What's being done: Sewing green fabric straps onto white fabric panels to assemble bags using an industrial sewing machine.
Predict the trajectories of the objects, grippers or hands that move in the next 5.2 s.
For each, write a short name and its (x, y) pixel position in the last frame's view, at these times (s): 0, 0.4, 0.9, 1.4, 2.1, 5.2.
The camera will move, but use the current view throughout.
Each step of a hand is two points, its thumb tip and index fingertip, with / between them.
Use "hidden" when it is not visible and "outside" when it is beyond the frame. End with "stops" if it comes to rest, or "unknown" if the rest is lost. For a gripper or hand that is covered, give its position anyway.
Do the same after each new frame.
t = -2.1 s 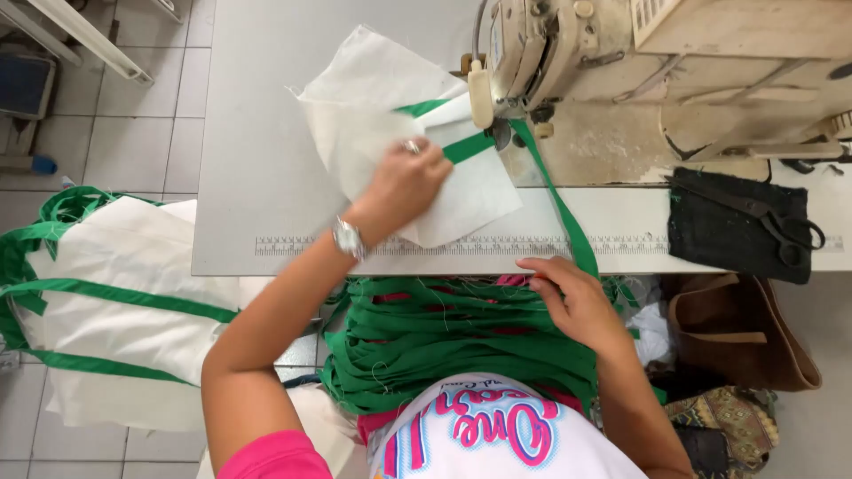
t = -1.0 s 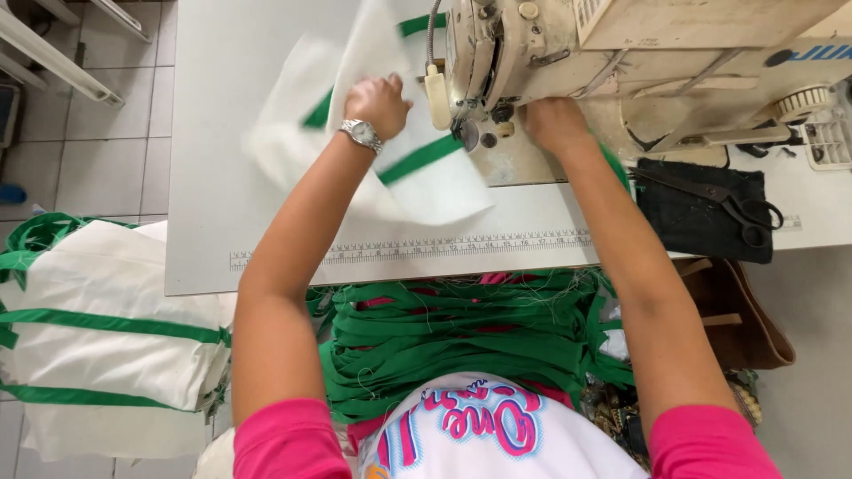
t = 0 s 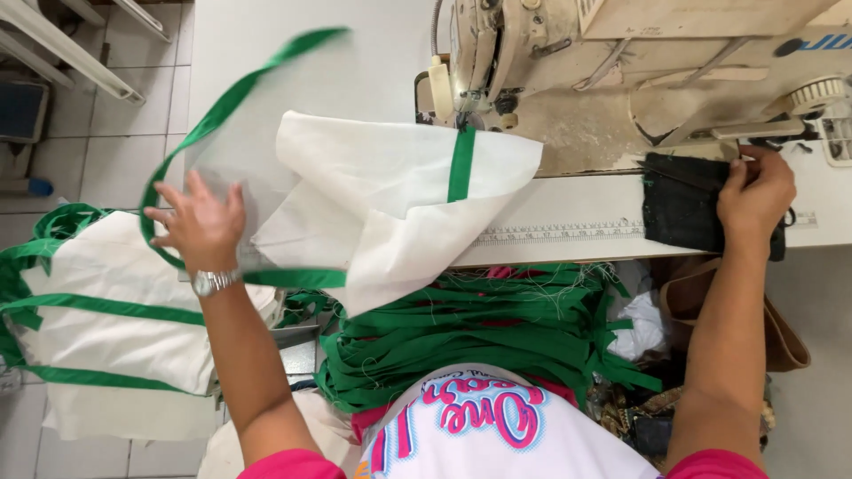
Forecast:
white fabric panel: (393, 200) (393, 200) (374, 206) (373, 208) (425, 259) (474, 228)
green fabric strap: (180, 259) (460, 159) hidden hidden (477, 264) (541, 280)
left hand: (235, 186)/(193, 180) (264, 283)/(259, 286) (385, 306)/(366, 286) (378, 312)/(378, 308) (495, 389)/(505, 370) (522, 182)/(517, 149)
right hand: (744, 158)/(741, 150) (742, 160)/(731, 157) (742, 158)/(732, 156) (744, 166)/(735, 155) (748, 175)/(733, 161) (802, 153)/(777, 144)

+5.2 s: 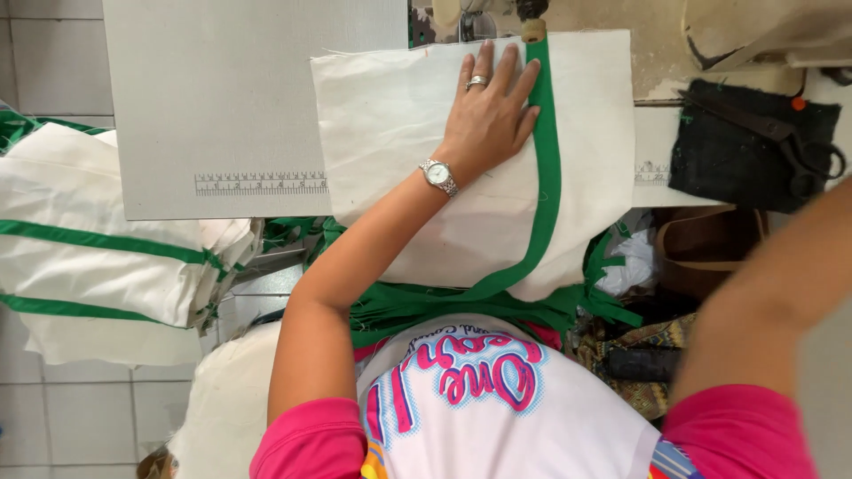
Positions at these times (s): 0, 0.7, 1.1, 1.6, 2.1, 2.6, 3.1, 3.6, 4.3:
white fabric panel: (473, 160) (474, 164) (486, 162) (494, 168) (489, 162) (487, 181) (482, 194) (476, 207) (499, 165)
green fabric strap: (539, 239) (539, 239) (539, 239) (539, 239) (540, 263) (536, 285) (491, 310) (409, 337) outside
left hand: (535, 108)/(534, 65) (457, 125)/(451, 95) (477, 115)/(474, 76) (483, 176)/(486, 151) (535, 279)/(523, 250) (503, 288)/(490, 297) (395, 377)/(376, 377) (125, 475)/(135, 468) (264, 440)/(268, 477)
right hand: outside (476, 46)/(475, 51) (502, 35)/(527, 48) (509, 91)/(512, 78) (544, 184)/(536, 174) (539, 191)/(537, 182) unknown

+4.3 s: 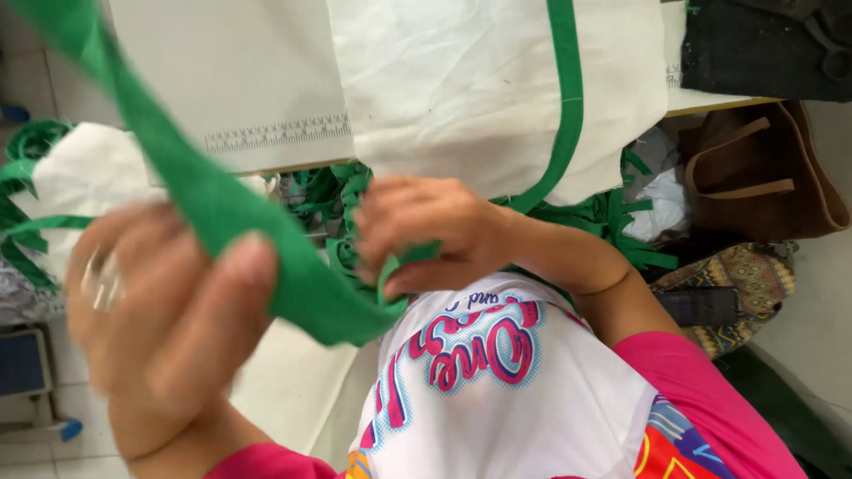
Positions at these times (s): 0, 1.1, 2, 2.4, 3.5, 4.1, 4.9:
white fabric panel: (493, 73) (493, 73) (488, 49) (489, 54) (489, 47) (493, 48) (500, 64)
green fabric strap: (359, 313) (423, 161) (433, 146) (434, 127) (437, 146) (439, 144) (446, 156)
left hand: (254, 242)/(252, 249) outside outside outside outside outside outside
right hand: (389, 295)/(369, 276) (413, 161)/(426, 89) (453, 121)/(423, 112) (455, 123)/(430, 111) (446, 128)/(436, 121) (447, 127)/(434, 122) (446, 119)/(431, 113)

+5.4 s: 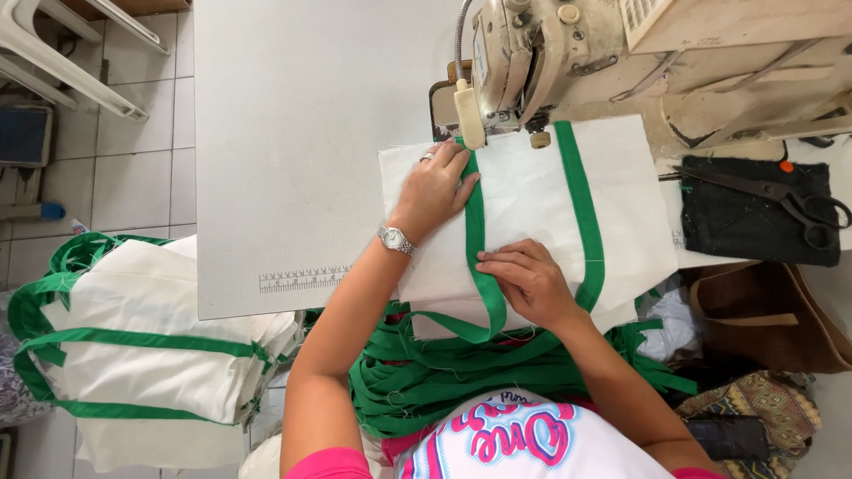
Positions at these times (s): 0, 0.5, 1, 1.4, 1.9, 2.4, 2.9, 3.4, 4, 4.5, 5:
green fabric strap: (494, 313) (489, 315) (475, 311) (476, 319) (478, 319) (481, 314) (488, 317) (490, 317) stops
black scissors: (779, 196) (779, 196) (779, 196) (779, 196) (779, 196) (779, 196) (779, 196) (779, 196) (797, 213) (814, 229) (814, 214)
left hand: (477, 176)/(469, 155) (484, 180)/(471, 154) (477, 179)/(468, 156) (467, 172)/(467, 165) (475, 178)/(468, 159) (474, 178)/(474, 152) (485, 185)/(482, 161) (483, 180)/(480, 157) (480, 174)/(477, 151) (482, 180)/(480, 152) (493, 176)/(501, 174)
right hand: (487, 272)/(475, 266) (483, 274)/(472, 267) (483, 282)/(475, 262) (487, 281)/(475, 264) (516, 171)/(512, 147) (504, 144)/(496, 135) (509, 134)/(503, 131) (517, 150)/(534, 135) (755, 142)/(746, 145) (770, 181)/(754, 172) (734, 174)/(728, 168)

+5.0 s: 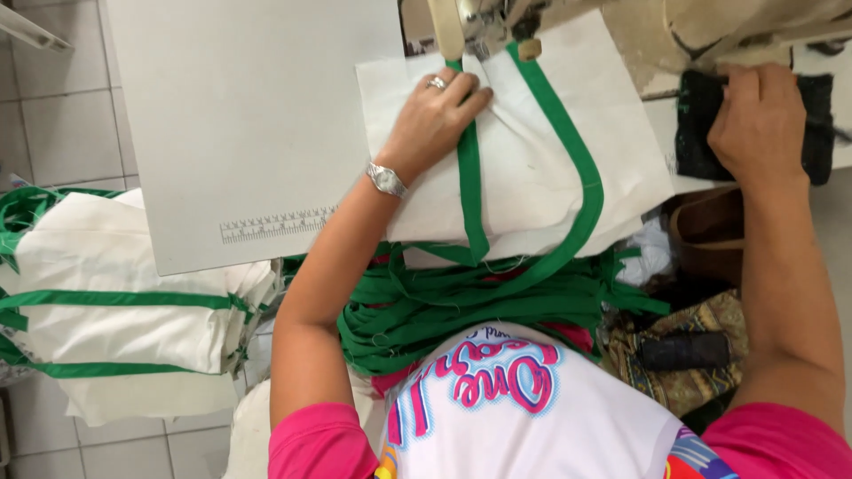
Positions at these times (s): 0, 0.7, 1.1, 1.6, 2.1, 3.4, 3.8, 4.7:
white fabric panel: (516, 144) (513, 155) (516, 151) (521, 152) (520, 154) (519, 214) (520, 221) (516, 157)
green fabric strap: (477, 246) (480, 251) (477, 248) (475, 249) (476, 250) (450, 285) (483, 283) (484, 255)
black scissors: (812, 126) (597, 78) (602, 12) (726, 87) (758, 108) stops
left hand: (473, 95)/(482, 92) (477, 100)/(484, 101) (471, 99)/(484, 95) (458, 91)/(471, 96) (483, 122)/(474, 107) (461, 245)/(453, 234) (487, 255)/(492, 252) (478, 172)/(469, 143)
right hand: (736, 84)/(729, 78) (492, 53)/(532, 44) (589, 7)/(603, 26) (700, 77)/(707, 54) (538, 135)/(534, 94) (523, 211)/(507, 200) (523, 214)/(508, 204) (504, 230)/(480, 224)

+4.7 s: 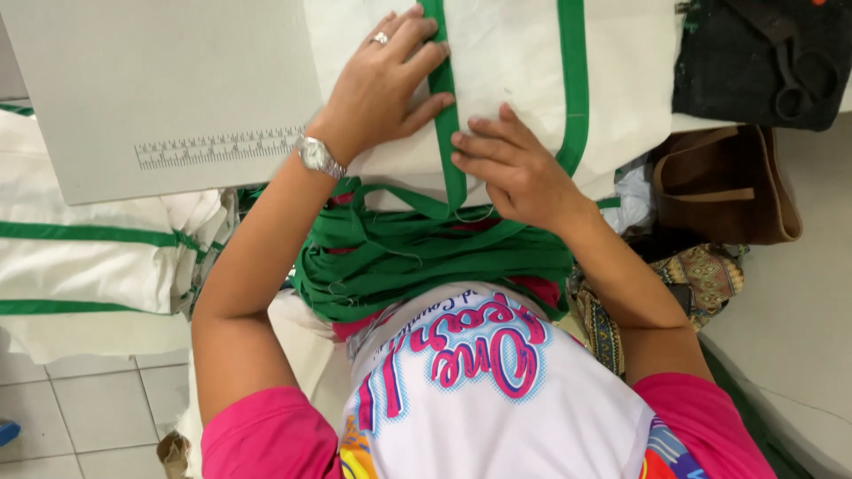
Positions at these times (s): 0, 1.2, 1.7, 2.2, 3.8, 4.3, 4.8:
white fabric panel: (499, 73) (493, 25) (492, 27) (505, 55) (505, 70) (509, 67) (513, 64)
green fabric strap: (455, 193) (430, 177) (422, 186) (423, 193) (434, 196) (410, 177) (434, 188)
small orange marking tool: outside outside outside hidden hidden (447, 73) hidden
right hand: (480, 165)/(452, 156) (458, 61)/(448, 27) (477, 65)/(457, 27) (471, 136)/(463, 116) unknown

